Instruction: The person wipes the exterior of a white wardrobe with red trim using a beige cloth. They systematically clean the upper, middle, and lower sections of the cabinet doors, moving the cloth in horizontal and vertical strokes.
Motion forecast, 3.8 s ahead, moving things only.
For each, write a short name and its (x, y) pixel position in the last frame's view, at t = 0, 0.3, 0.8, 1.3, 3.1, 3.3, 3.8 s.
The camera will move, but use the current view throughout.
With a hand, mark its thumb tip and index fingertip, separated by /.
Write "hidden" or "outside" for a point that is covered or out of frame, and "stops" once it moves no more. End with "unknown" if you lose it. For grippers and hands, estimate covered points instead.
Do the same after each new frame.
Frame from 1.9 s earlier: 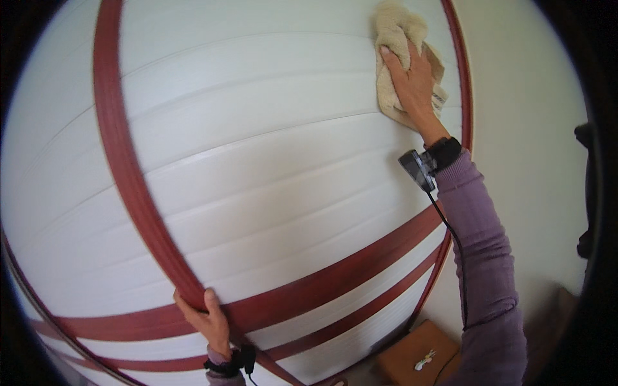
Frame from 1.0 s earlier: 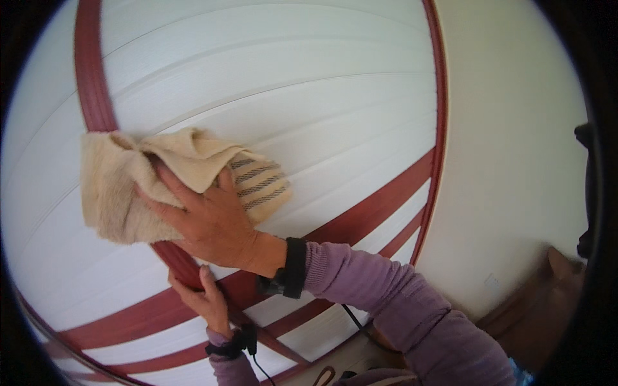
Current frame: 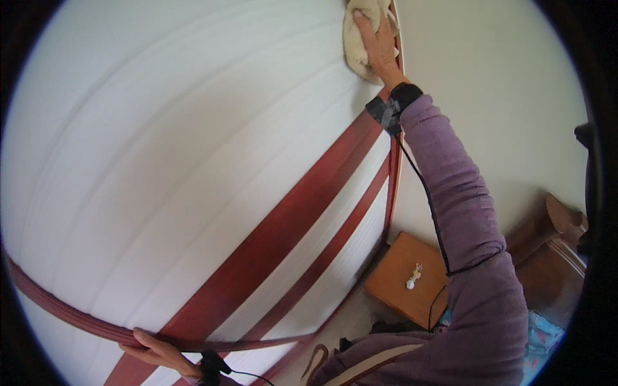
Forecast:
beige cloth with dark stripes: (367, 37) (360, 74) (58, 324) hidden hidden hidden hidden
left hand: (131, 328)/(121, 334) (106, 378)/(102, 376) unknown
right hand: (355, 14)/(362, 4) (347, 54)/(367, 45) unknown

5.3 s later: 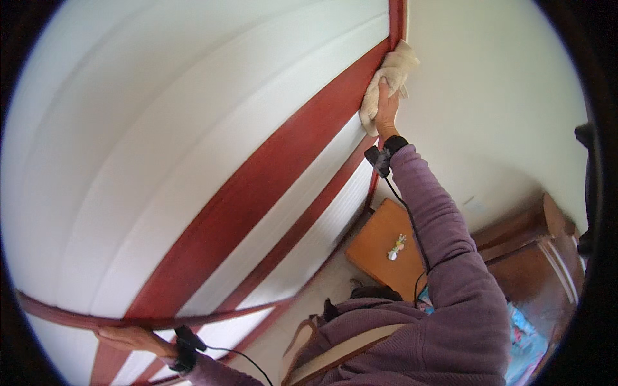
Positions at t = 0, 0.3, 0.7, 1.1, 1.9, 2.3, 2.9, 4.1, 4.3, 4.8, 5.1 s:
beige cloth with dark stripes: (386, 85) (386, 98) (375, 111) (367, 117) (353, 107) (321, 119) (310, 165) (373, 75) (368, 77) (355, 90) (288, 185)
left hand: (98, 328)/(91, 324) (91, 325)/(87, 318) (75, 314)/(70, 307) (70, 227)/(38, 252) (280, 38)/(225, 40) (297, 43)/(258, 40) (224, 75)/(173, 94) (222, 221)/(180, 228) (223, 230)/(185, 243) (232, 243)/(210, 250) (234, 246)/(209, 250)
right hand: (384, 78)/(389, 73) (390, 85)/(391, 86) (381, 91)/(381, 96) (375, 93)/(373, 105) (344, 97)/(354, 98) (309, 152)/(315, 123) (315, 191)/(306, 167) (364, 94)/(373, 70) (358, 92)/(366, 68) (342, 115)/(351, 87) (299, 202)/(282, 199)

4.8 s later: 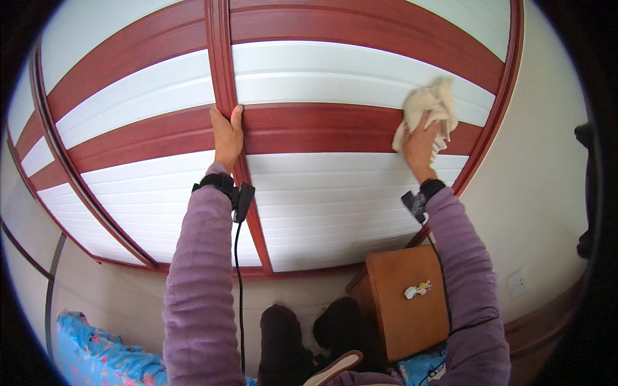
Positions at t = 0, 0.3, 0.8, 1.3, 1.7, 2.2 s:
beige cloth with dark stripes: (427, 114) (312, 118) (282, 142) (281, 148) (270, 135) (244, 128)
left hand: (240, 107)/(227, 104) (239, 114)/(226, 105) (230, 155)/(214, 144) (314, 159)/(274, 133) (293, 149)/(277, 112) (251, 139)/(217, 119)
right hand: (404, 128)/(424, 107) (309, 142)/(298, 121) (280, 166)/(273, 166) (377, 88)/(377, 65) (396, 79)/(395, 57) (400, 76)/(398, 55)

